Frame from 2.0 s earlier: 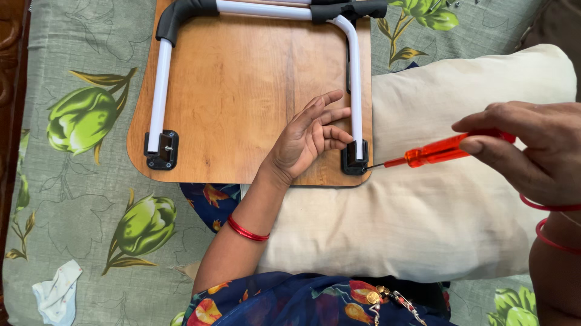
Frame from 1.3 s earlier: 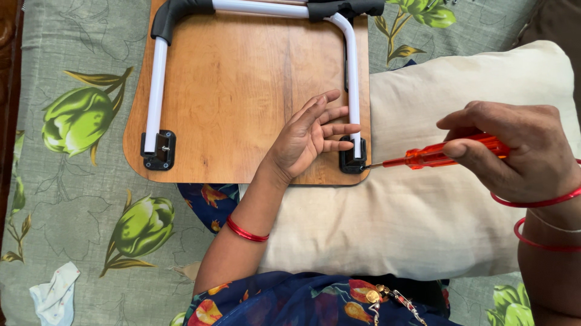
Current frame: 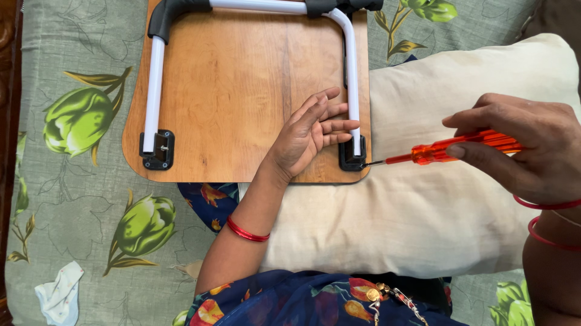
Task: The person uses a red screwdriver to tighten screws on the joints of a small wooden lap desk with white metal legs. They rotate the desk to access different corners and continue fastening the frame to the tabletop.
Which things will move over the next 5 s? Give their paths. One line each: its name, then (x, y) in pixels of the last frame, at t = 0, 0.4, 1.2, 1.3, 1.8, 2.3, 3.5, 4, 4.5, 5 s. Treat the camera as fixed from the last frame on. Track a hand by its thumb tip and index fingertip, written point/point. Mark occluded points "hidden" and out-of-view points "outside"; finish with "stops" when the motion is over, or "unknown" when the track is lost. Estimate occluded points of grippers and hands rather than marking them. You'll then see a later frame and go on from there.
left hand: (321, 99)/(339, 91) (321, 99)/(337, 91) (320, 98)/(337, 90) (319, 98)/(336, 90) (319, 98)/(336, 90) (319, 98)/(336, 88) (309, 91)/(331, 82) (305, 93)/(335, 87) (305, 91)/(338, 92) (303, 90)/(337, 92)
right hand: (450, 152)/(450, 128) (456, 145)/(455, 115) (449, 133)/(451, 112) (451, 130)/(453, 108) (452, 116)/(463, 94) (458, 149)/(457, 118) (456, 155)/(453, 120) (452, 138)/(460, 110) (450, 177)/(446, 142) (458, 157)/(455, 125)

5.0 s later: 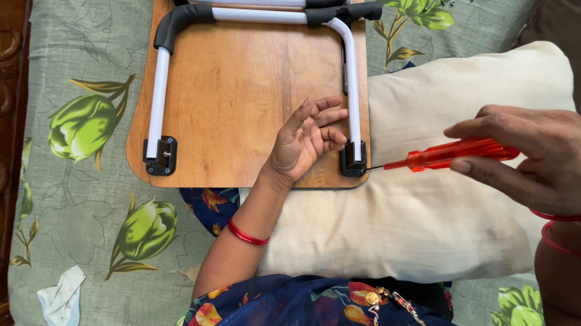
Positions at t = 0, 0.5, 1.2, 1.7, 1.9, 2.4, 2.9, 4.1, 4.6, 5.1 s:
red screwdriver: (442, 156) (441, 154) (437, 154) (436, 147) (439, 146) (447, 151) (449, 151) (443, 160) (460, 150) (470, 143)
left hand: (305, 99)/(339, 102) (303, 100)/(340, 103) (325, 108)/(339, 104) (320, 106)/(339, 101) (319, 105)/(338, 102) (317, 105)/(339, 102) (318, 104)/(338, 101) (347, 172)/(356, 113) (358, 168)/(355, 166) (358, 170)/(360, 167)
right hand: (458, 164)/(455, 133) (452, 156)/(453, 124) (446, 156)/(453, 133) (441, 140)/(455, 117) (441, 133)/(456, 113) (451, 142)/(466, 121) (456, 147)/(476, 135) (444, 159)/(463, 141) (471, 146)/(487, 131) (485, 131)/(501, 123)

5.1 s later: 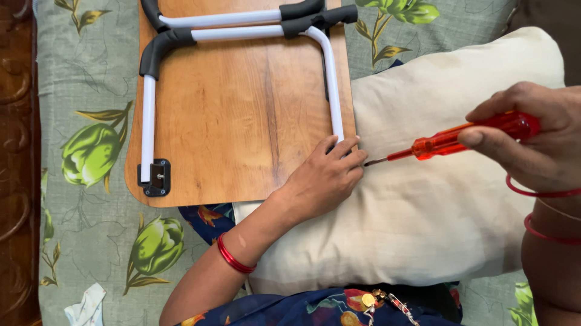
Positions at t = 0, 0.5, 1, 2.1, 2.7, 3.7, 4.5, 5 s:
red screwdriver: (451, 141) (494, 46) (487, 21) (420, 48) (324, 110) (275, 60) (322, 106) (356, 74)
wooden lap desk with white folding legs: (241, 86) (241, 86) (241, 86) (241, 86) (218, 60) (140, 123) (188, 118) (171, 161)
left hand: (348, 178)/(350, 174) (369, 105)/(363, 99) (403, 39)/(395, 47) (312, 35)/(303, 25) (150, 129)/(120, 105) (235, 204)/(234, 192) (177, 175)/(184, 141) (193, 215)/(181, 176)
right hand: (464, 128)/(480, 118) outside/(544, 62) (532, 39)/(511, 44) (459, 66)/(450, 61) (359, 121)/(351, 115) (305, 38)/(309, 44) (356, 107)/(350, 105) (400, 84)/(383, 82)

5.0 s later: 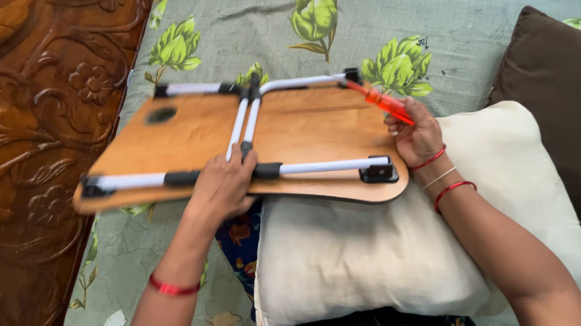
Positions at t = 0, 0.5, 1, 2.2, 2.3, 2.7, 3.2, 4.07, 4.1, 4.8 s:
red screwdriver: (377, 98) (358, 80) (426, 35) (510, 104) (508, 102) (509, 78) (492, 99) (433, 122) (433, 124) (491, 102)
wooden lap desk with white folding legs: (250, 136) (237, 160) (219, 175) (230, 158) (229, 157) (219, 168) (216, 174) (217, 170) stops
left hand: (249, 197)/(248, 159) (241, 221)/(236, 171) (368, 158)/(342, 120) (396, 32)/(384, 78) (393, 34)/(387, 74) (396, 39)/(375, 85) (399, 43)/(380, 86) (402, 43)/(382, 83) (403, 42)/(383, 83) (409, 38)/(388, 78)
right hand: (409, 101)/(397, 103) (401, 72)/(389, 83) (468, 33)/(466, 40) outside/(548, 99) outside/(549, 98) outside/(545, 65) (570, 105)/(504, 69) outside/(482, 169) (569, 216)/(464, 192) (519, 129)/(511, 107)

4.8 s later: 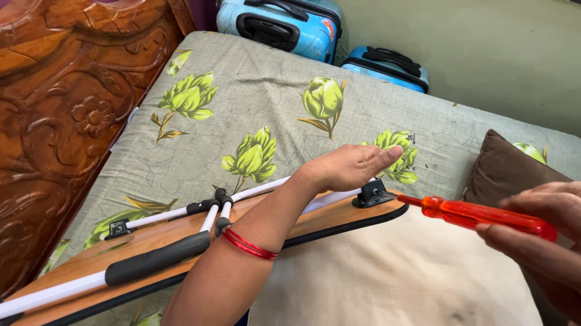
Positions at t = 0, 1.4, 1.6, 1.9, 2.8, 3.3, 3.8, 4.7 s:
red screwdriver: (463, 215) (484, 209) (484, 213) (495, 209) (501, 207) (510, 208) (511, 205) (514, 202)
wooden lap desk with white folding legs: (205, 234) (209, 238) (207, 237) (210, 237) (214, 238) stops
left hand: (398, 151)/(374, 175) (397, 143)/(380, 173) (396, 140)/(386, 164) (396, 138)/(386, 163) (399, 145)/(380, 175) (403, 144)/(378, 163) (401, 142)/(382, 157) (410, 147)/(378, 171)
right hand: (487, 242)/(480, 223) (506, 236)/(520, 204) (513, 238)/(528, 207) (526, 237)/(543, 212) (525, 229)/(554, 190) (535, 223)/(565, 188) (537, 217)/(566, 187) (552, 219)/(572, 193)

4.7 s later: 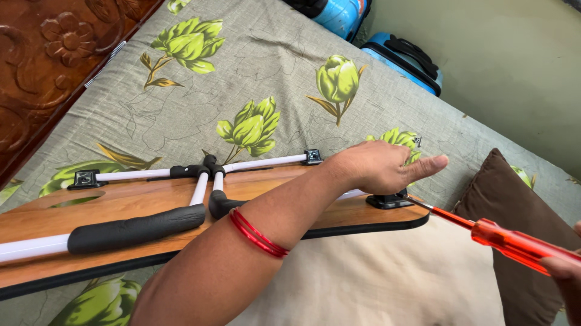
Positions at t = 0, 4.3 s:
left hand: (448, 168)/(393, 182) (450, 149)/(402, 151)

